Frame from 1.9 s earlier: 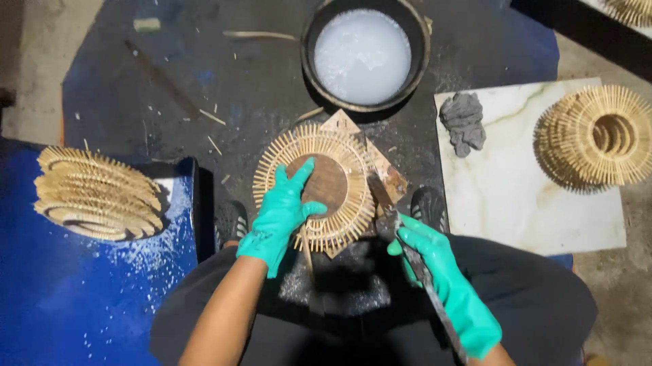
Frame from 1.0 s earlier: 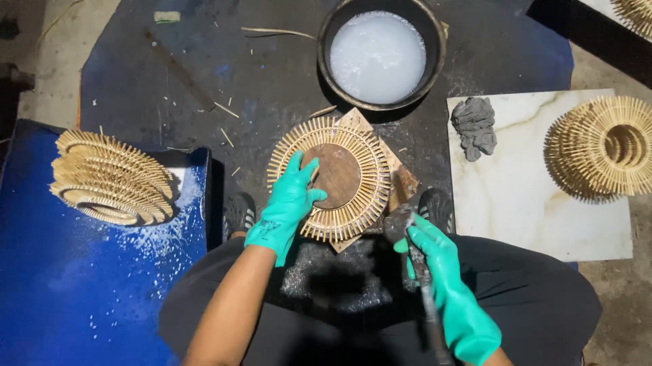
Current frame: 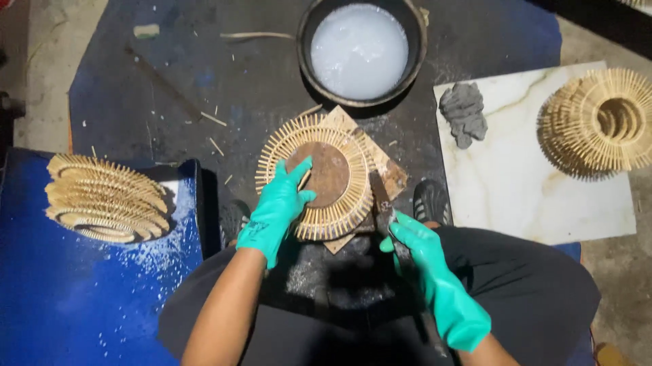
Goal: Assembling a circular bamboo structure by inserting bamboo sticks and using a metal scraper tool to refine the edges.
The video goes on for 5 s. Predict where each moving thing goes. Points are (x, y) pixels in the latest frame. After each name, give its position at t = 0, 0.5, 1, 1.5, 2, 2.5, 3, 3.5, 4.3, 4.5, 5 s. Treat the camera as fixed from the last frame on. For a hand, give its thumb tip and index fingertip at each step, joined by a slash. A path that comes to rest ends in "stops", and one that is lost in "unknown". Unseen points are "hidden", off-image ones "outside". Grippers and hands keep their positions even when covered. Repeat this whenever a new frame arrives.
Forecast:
long metal scraper tool: (401, 254) (405, 262) (404, 268) (543, 241) (462, 257) (435, 237) (407, 260) (410, 261) (404, 260) (422, 261) (433, 216)
flat bamboo stick: (302, 186) (313, 193) (310, 190) (312, 194) (312, 191) (313, 187) (314, 185) (315, 186) (318, 189) (315, 188) (309, 186)
left hand: (312, 198)/(309, 164) (324, 199)/(313, 161) (317, 207)/(324, 167) (327, 211)/(320, 169) (325, 207)/(318, 162) (332, 204)/(313, 155) (331, 204)/(315, 155) (330, 208)/(321, 157) (334, 211)/(321, 162) (325, 212)/(317, 163) (331, 210)/(305, 161)
right hand: (397, 227)/(390, 215) (397, 233)/(390, 221) (400, 240)/(390, 231) (477, 226)/(465, 209) (402, 237)/(386, 222) (435, 213)/(447, 187) (406, 235)/(396, 226) (402, 233)/(392, 225) (397, 232)/(387, 223) (414, 227)/(410, 214) (440, 197)/(419, 191)

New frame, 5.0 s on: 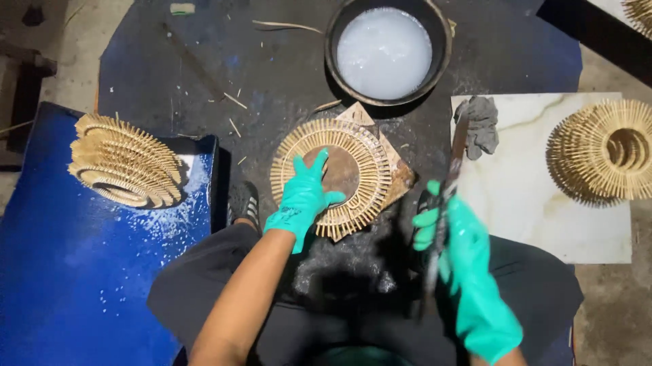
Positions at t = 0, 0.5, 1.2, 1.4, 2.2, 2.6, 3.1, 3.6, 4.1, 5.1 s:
spoked bamboo ring on round wooden mold: (330, 177) (329, 176) (329, 177) (331, 177) (349, 186) (341, 178) (337, 181) (343, 183) (344, 195) (348, 189)
long metal scraper tool: (441, 219) (407, 263) (401, 255) (417, 252) (387, 173) stops
flat bamboo stick: (323, 175) (322, 174) (323, 174) (323, 173) (306, 203) (408, 158) (417, 174) (411, 168) stops
left hand: (341, 201)/(323, 150) (340, 200)/(322, 149) (343, 201)/(320, 152) (344, 200)/(321, 153) (281, 161)/(295, 159) (341, 170)/(325, 142) (345, 199)/(329, 154) (330, 177)/(317, 154) (331, 150)/(323, 147) (298, 168)/(292, 164)
right hand: (452, 199)/(432, 191) (404, 238)/(396, 225) (406, 232)/(395, 226) (414, 217)/(402, 212) (417, 176)/(423, 162) (411, 180)/(406, 183) (409, 198)/(412, 194) (409, 179)/(410, 182) (339, 148)/(352, 147) (392, 167)/(406, 173)

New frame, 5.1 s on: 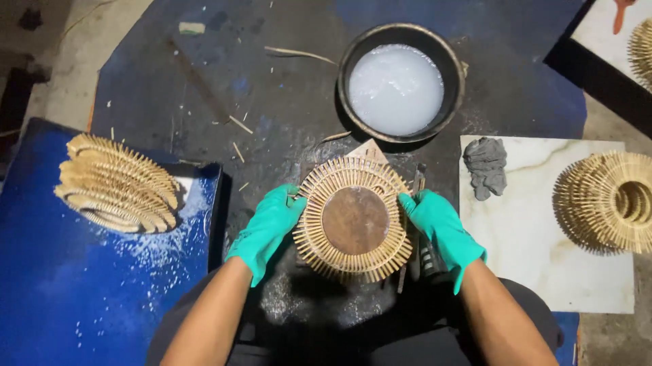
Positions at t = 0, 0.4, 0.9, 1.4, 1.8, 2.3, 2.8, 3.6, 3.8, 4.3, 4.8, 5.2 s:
spoked bamboo ring on round wooden mold: (354, 220) (352, 226) (356, 224) (354, 224) (354, 224) (353, 219) (349, 216) (345, 211) (343, 218) (341, 216) (345, 219) (344, 222)
left hand: (305, 199)/(298, 193) (350, 209)/(326, 174) (359, 206)/(342, 171) (349, 219)/(330, 169) (343, 219)/(323, 173) (341, 218)/(317, 175) (341, 221)/(314, 174) (338, 224)/(306, 174) (332, 228)/(300, 186) (337, 223)/(303, 179) (342, 219)/(308, 175) (338, 225)/(304, 183)
right hand: (400, 198)/(413, 203) (384, 183)/(401, 193) (365, 190)/(378, 195) (378, 182)/(395, 188) (393, 168)/(409, 177) (394, 163)/(407, 171) (378, 176)/(393, 183) (368, 172)/(387, 178) (385, 159)/(398, 166) (362, 179)/(378, 184) (366, 179)/(386, 183) (366, 169)/(384, 175)

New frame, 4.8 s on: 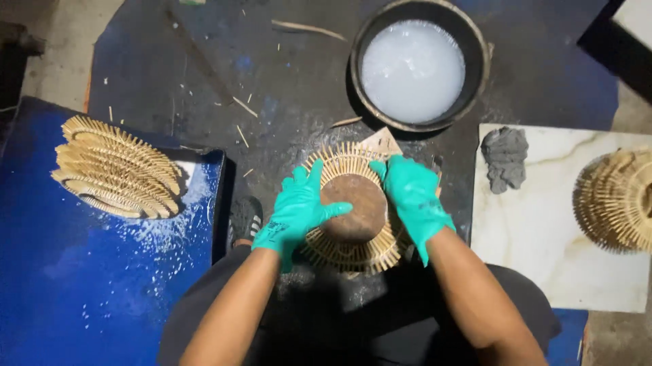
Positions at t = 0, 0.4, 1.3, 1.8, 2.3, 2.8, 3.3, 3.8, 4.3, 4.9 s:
spoked bamboo ring on round wooden mold: (351, 208) (350, 212) (350, 219) (355, 218) (352, 226) (357, 226) (357, 219) (366, 226) stops
left hand: (348, 210)/(313, 161) (344, 217)/(308, 169) (333, 221)/(301, 176) (344, 230)/(308, 176) (343, 233)/(320, 170) (344, 226)/(321, 174) (353, 225)/(322, 168) (339, 228)/(315, 185) (352, 234)/(324, 173) (339, 223)/(315, 185)
right hand: (375, 166)/(396, 170) (375, 155)/(395, 161) (400, 155)/(414, 166) (379, 167)/(398, 172) (386, 186)/(403, 197) (414, 171)/(424, 197) (398, 179)/(406, 192) (418, 165)/(425, 187) (398, 182)/(413, 199) (428, 167)/(431, 190)

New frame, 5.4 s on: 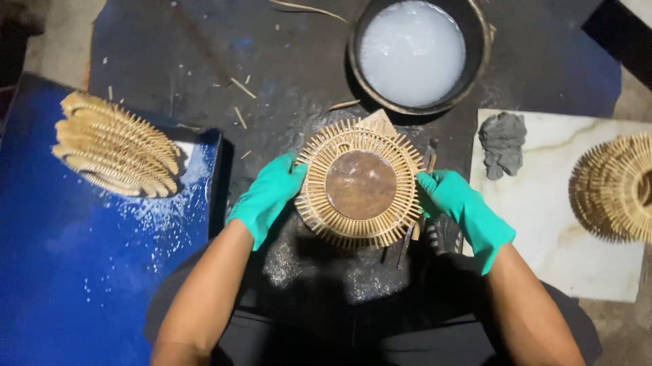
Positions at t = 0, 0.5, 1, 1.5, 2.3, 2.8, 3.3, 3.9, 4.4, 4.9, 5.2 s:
spoked bamboo ring on round wooden mold: (361, 185) (355, 197) (354, 212) (360, 209) (353, 182) (353, 182) (353, 182) (353, 182) (353, 182) (335, 192) (330, 194)
long metal scraper tool: (416, 211) (416, 211) (416, 211) (416, 211) (416, 211) (424, 255) (440, 266) outside outside (534, 225) (498, 210)
flat bamboo stick: (424, 198) (424, 198) (424, 198) (424, 198) (424, 198) (434, 222) (433, 228) outside outside (477, 221) (454, 208)
left hand: (304, 166)/(297, 158) (309, 193)/(295, 195) (320, 219)/(289, 232) (359, 207)/(339, 151) (257, 203)/(242, 186) (262, 183)/(248, 170) (269, 192)/(254, 178) (340, 201)/(348, 196) (377, 219)/(382, 211) (354, 221)/(331, 167) (357, 227)/(338, 171)
right hand: (419, 176)/(422, 193) (412, 176)/(417, 183) (405, 176)/(410, 177) (389, 163)/(406, 173) (405, 203)/(410, 210) (414, 212)/(424, 213) (421, 221)/(429, 189) (430, 274)/(430, 224) (446, 246)/(432, 229) (436, 200)/(444, 208) (426, 206)/(433, 214)

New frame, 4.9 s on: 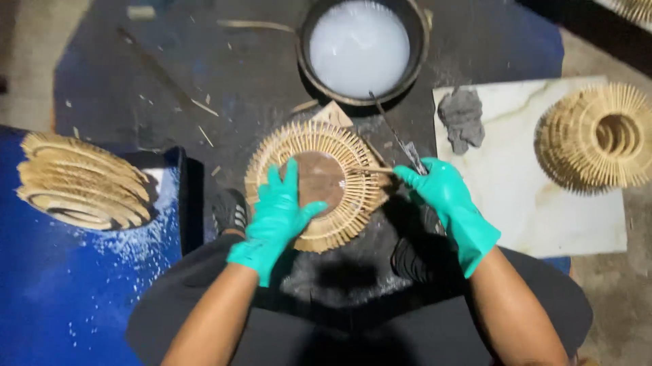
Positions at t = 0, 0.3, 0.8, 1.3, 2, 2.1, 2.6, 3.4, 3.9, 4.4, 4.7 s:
long metal scraper tool: (415, 160) (410, 174) (416, 168) (408, 174) (404, 172) (406, 173) (409, 169) (415, 170) stops
flat bamboo stick: (379, 170) (376, 181) (379, 175) (372, 182) (371, 179) (371, 182) (373, 177) (378, 176) (382, 171) (381, 182) (382, 178)
left hand: (324, 206)/(292, 159) (328, 212)/(301, 161) (323, 213)/(299, 163) (327, 211)/(306, 158) (328, 206)/(306, 153) (326, 207)/(308, 153) (333, 205)/(308, 155) (337, 207)/(311, 153) (332, 209)/(313, 156) stops

